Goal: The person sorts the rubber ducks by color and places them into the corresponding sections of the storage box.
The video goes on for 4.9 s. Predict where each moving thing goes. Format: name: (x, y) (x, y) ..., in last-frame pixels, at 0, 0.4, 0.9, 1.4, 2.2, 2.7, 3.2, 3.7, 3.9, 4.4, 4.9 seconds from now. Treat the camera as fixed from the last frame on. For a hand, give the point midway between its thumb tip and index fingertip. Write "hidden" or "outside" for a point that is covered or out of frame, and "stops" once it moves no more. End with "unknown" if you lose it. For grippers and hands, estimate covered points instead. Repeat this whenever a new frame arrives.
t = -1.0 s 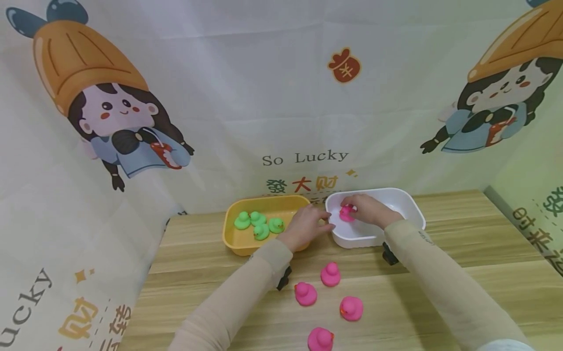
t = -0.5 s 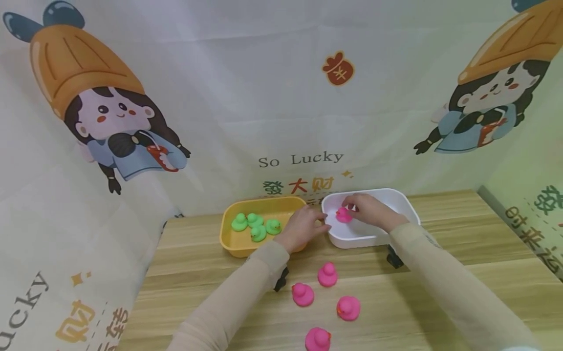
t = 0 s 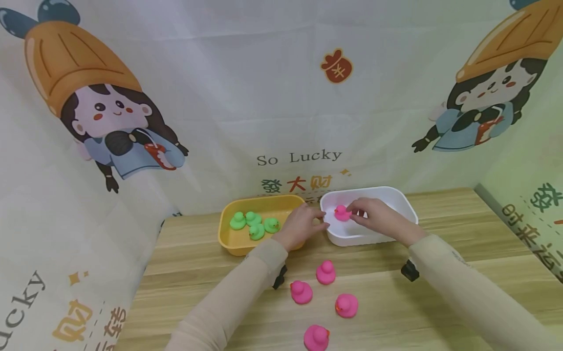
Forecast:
pink rubber duck: (347, 305) (347, 305) (347, 305) (347, 305) (346, 305) (346, 305) (349, 305) (357, 289) (362, 280) (370, 249) (371, 222)
right hand: (337, 213) (339, 228) (339, 250) (337, 269) (333, 295) (332, 296) (336, 296) (345, 279) (349, 271) (358, 242) (358, 218)

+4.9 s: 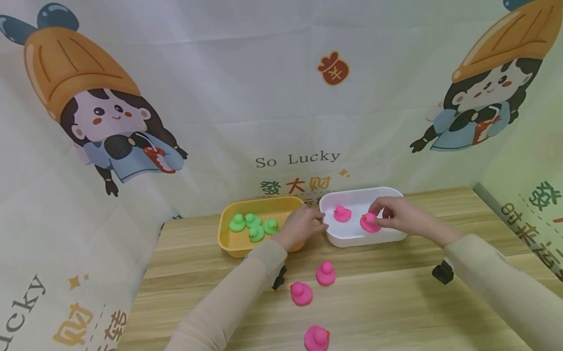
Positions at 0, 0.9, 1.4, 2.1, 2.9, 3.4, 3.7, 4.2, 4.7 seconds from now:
pink rubber duck: (370, 222) (369, 206) (362, 209) stops
right hand: (357, 218) (355, 202) (347, 205) (347, 204) (344, 211) (340, 234) (333, 249) (324, 266) (318, 261)

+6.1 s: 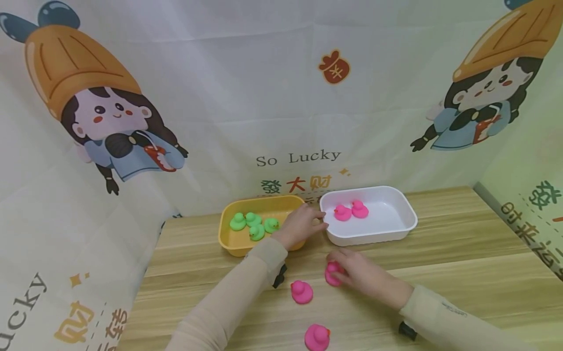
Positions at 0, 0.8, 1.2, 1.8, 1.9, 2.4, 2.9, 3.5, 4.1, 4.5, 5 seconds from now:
pink rubber duck: (334, 273) (359, 245) (371, 226) (380, 207) (381, 206) (379, 204) stops
right hand: (320, 261) (346, 237) (358, 220) (363, 204) (364, 202) (365, 199) (359, 201) (362, 199) (362, 207) (359, 217) (347, 242)

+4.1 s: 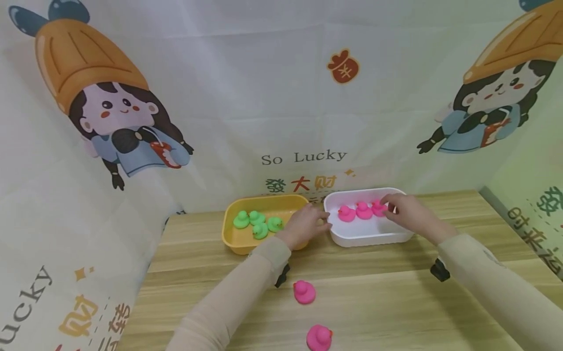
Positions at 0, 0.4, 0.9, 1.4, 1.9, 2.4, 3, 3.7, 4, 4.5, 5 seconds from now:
pink rubber duck: (319, 337) (319, 337) (319, 337) (319, 337) (319, 337) (319, 337) (334, 322) (362, 261) (366, 237) (371, 216) (366, 221)
right hand: (367, 208) (364, 218) (352, 243) (332, 283) (312, 313) (311, 323) (327, 309) (355, 254) (358, 232) (360, 213) (356, 215)

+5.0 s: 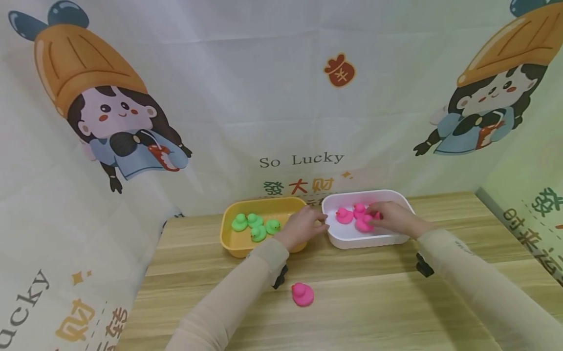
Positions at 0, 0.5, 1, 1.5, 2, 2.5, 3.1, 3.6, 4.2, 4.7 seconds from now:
pink rubber duck: (303, 293) (303, 293) (303, 293) (303, 293) (303, 293) (303, 293) (301, 294) (309, 297) (352, 274) (382, 235)
right hand: (353, 217) (350, 218) (354, 216) (345, 231) (324, 257) (302, 279) (293, 282) (300, 285) (339, 263) (368, 229)

